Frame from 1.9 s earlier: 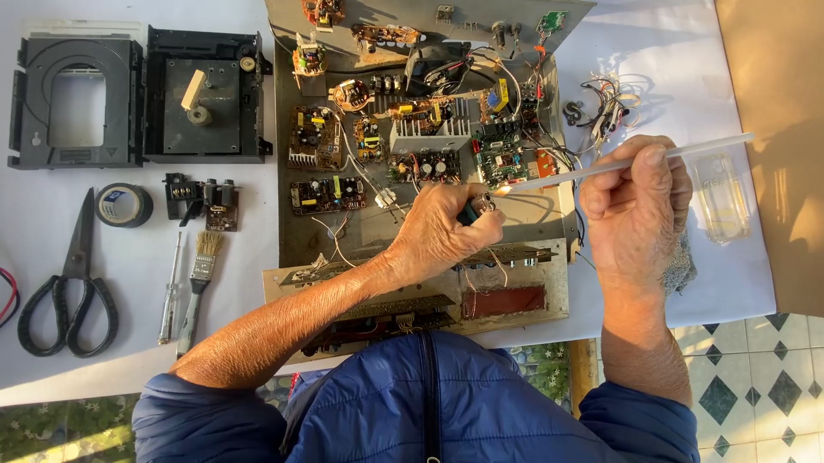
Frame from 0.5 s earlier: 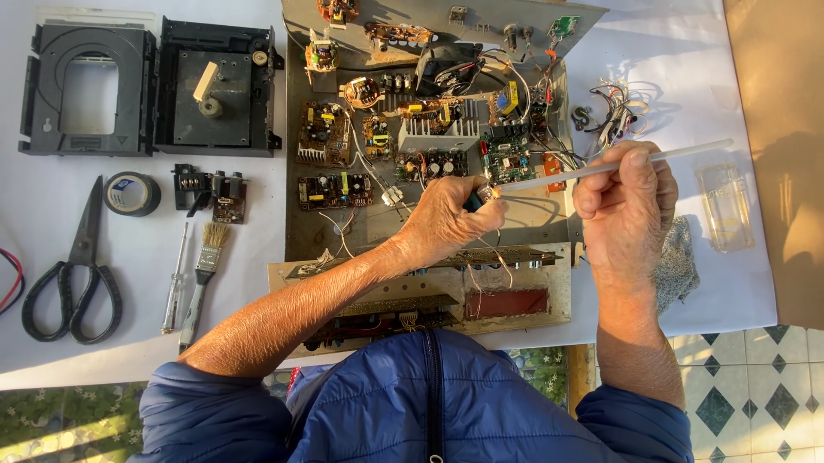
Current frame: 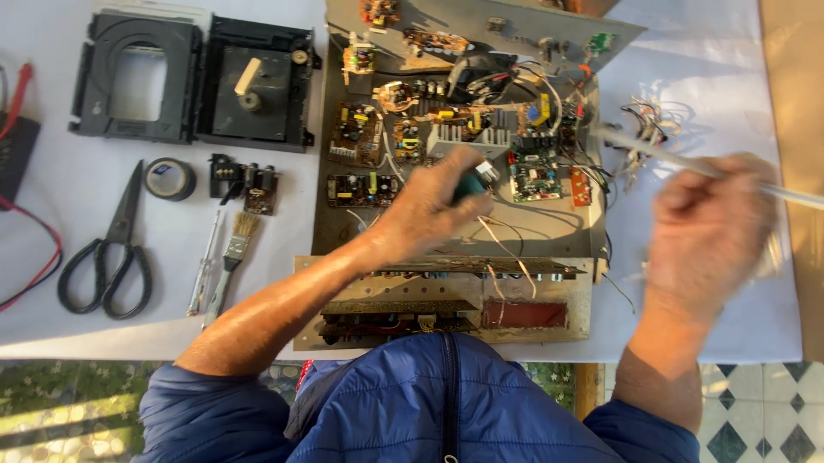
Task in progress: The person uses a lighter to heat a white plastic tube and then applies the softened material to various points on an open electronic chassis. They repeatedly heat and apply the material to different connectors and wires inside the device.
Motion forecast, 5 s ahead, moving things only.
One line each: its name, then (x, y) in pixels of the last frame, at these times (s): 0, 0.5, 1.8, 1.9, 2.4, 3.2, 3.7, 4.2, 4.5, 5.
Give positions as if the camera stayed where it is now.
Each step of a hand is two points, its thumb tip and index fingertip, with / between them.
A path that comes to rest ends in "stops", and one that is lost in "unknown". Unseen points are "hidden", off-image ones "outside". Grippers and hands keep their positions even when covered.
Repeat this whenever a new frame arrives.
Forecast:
translucent white plastic stick: (715, 170) (712, 166) (641, 148) (633, 146) (633, 119) (665, 116) (659, 145) (659, 170) (668, 175) (657, 182)
blue lighter: (470, 184) (179, 225) (170, 248) stops
left hand: (485, 201)/(488, 178) (193, 226)/(169, 208) (470, 160)/(468, 150) (485, 155)/(487, 146) (481, 147)/(499, 137) (525, 250)/(540, 236) (506, 207)/(512, 211) (524, 198)/(527, 199) (534, 196)/(542, 194) (493, 151)/(514, 159)
right hand: (740, 175)/(728, 170) (756, 208)/(747, 190) (634, 143)/(622, 142) (625, 143)/(611, 142) (623, 113)/(606, 117) (652, 103)/(635, 114) (653, 134)/(638, 143) (654, 159)/(638, 166) (668, 164)/(649, 171) (653, 173)/(637, 178)

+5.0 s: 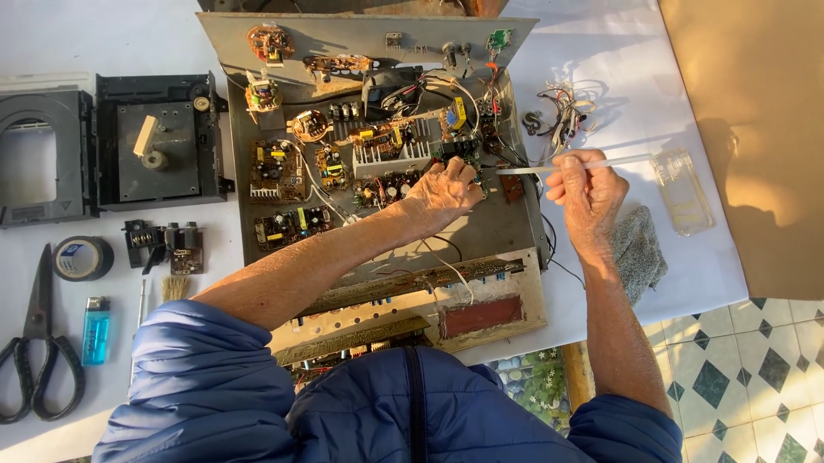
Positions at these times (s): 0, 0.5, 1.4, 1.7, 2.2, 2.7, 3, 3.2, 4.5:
translucent white plastic stick: (575, 166) (574, 166) (573, 168) (572, 169) (565, 170) (572, 173) (555, 140) (526, 111) (486, 109)
small green circuit board: (480, 184) (478, 184) (473, 224) (466, 247) (459, 241) stops
left hand: (424, 159)/(447, 163) (457, 190)/(460, 178) (458, 220)/(460, 220) (451, 234)/(456, 240) (436, 159)/(442, 164) (450, 185)/(460, 182) (451, 169)/(455, 168) (432, 133)/(436, 137) (418, 172)/(408, 143)
right hand: (569, 158)/(558, 165) (565, 158)/(555, 167) (566, 159)/(554, 166) (566, 160)/(554, 168) (558, 164)/(548, 170) (572, 165)/(560, 172) (552, 132)/(535, 135) (519, 106)/(504, 111) (484, 98)/(469, 110)

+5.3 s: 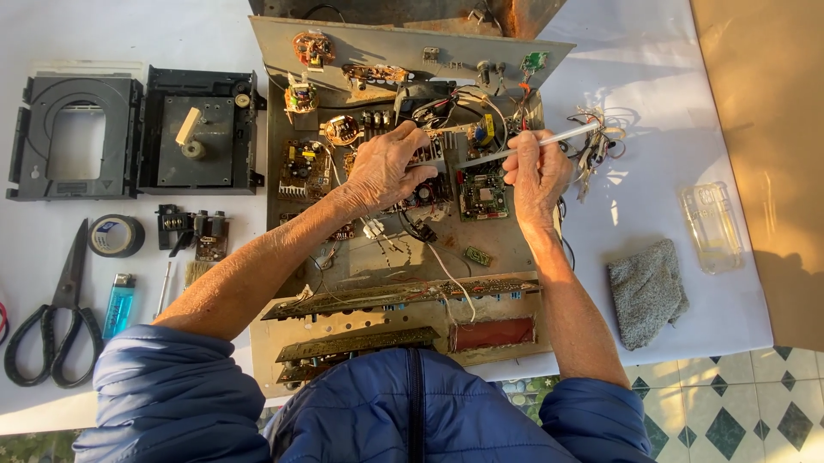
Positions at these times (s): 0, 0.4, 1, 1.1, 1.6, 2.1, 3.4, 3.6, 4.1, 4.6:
translucent white plastic stick: (529, 144) (522, 152) (521, 163) (522, 164) (524, 166) (523, 182) (512, 169) (514, 169) (516, 170) (514, 163)
right hand: (529, 135)/(510, 147) (516, 142)/(500, 154) (515, 153)/(501, 164) (516, 153)/(501, 164) (519, 155)/(505, 166) (518, 175)/(504, 181) (477, 178)/(476, 180) (480, 178)/(479, 183) (477, 182)/(479, 188) (478, 169)/(478, 174)

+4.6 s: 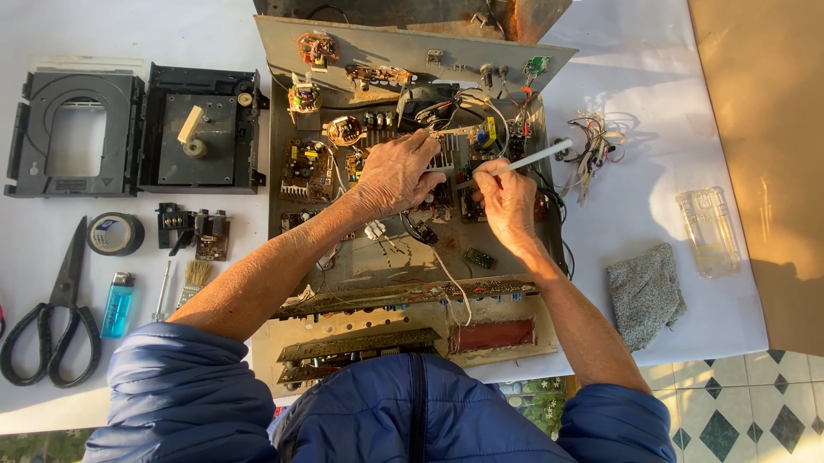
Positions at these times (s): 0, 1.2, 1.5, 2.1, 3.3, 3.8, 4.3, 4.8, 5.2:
translucent white plastic stick: (514, 166) (559, 177) (549, 173) (559, 182) (527, 184) (522, 188) (522, 190) (521, 186) (519, 175)
right hand: (478, 171)/(478, 176) (513, 173)/(509, 177) (507, 172)/(501, 176) (514, 177)/(512, 182) (483, 182)/(483, 181) (473, 190)/(477, 188) (472, 192)/(476, 193) (473, 191)/(476, 194) (472, 183)/(476, 186)

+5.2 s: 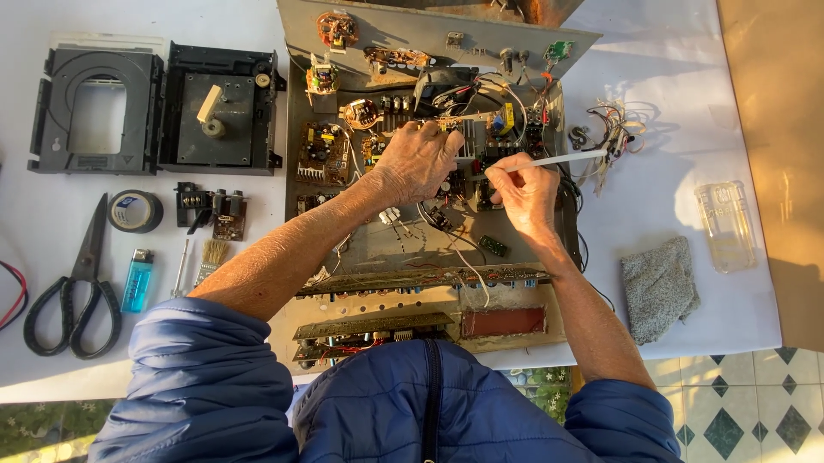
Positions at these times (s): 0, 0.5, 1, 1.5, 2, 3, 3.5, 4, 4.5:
translucent white plastic stick: (537, 162) (536, 152) (532, 161) (534, 165) (563, 176) (485, 184) (540, 192) (538, 172) (535, 174)
left hand: (455, 167)/(449, 149) (452, 164)/(448, 149) (450, 163)/(447, 150) (454, 163)/(447, 148) (459, 144)/(443, 130) (415, 160)/(419, 140) (452, 152)/(435, 133) (475, 167)/(456, 140) (457, 172)/(453, 145)
right hand: (489, 169)/(493, 172) (486, 159)/(489, 160) (483, 170)/(487, 170) (481, 178)/(487, 177) (514, 152)/(511, 146) (464, 165)/(473, 158) (493, 174)/(488, 169) (486, 176)/(484, 173) (484, 172)/(483, 169)

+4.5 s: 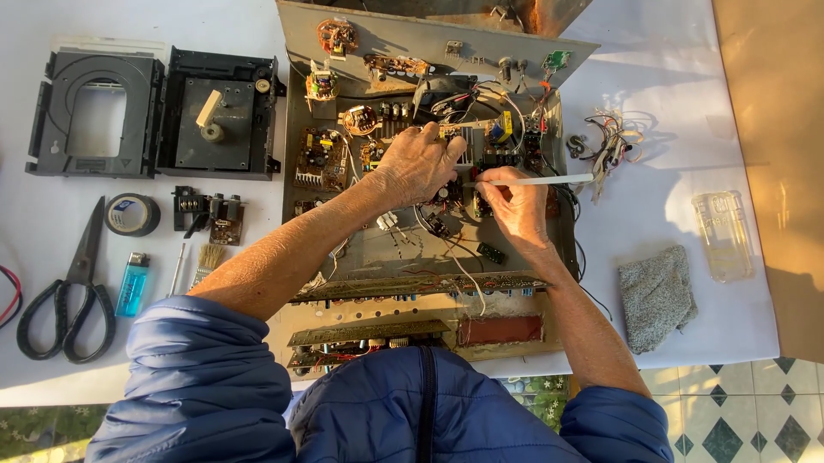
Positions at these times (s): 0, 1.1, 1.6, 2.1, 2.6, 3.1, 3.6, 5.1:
translucent white plastic stick: (530, 181) (530, 173) (567, 169) (588, 187) (576, 188) (563, 148) (468, 134) (483, 128)
left hand: (453, 179)/(450, 151) (451, 177)/(448, 152) (456, 179)/(448, 152) (428, 169)/(443, 156) (425, 168)/(440, 155) (420, 166)/(416, 139) (408, 172)/(411, 142) (421, 179)/(410, 136)
right hand: (480, 179)/(479, 176) (479, 178)/(478, 176) (499, 168)/(499, 164) (518, 173)/(523, 170) (506, 180)/(511, 175) (504, 163)/(500, 166) (463, 166)/(470, 159) (470, 167)/(473, 157)

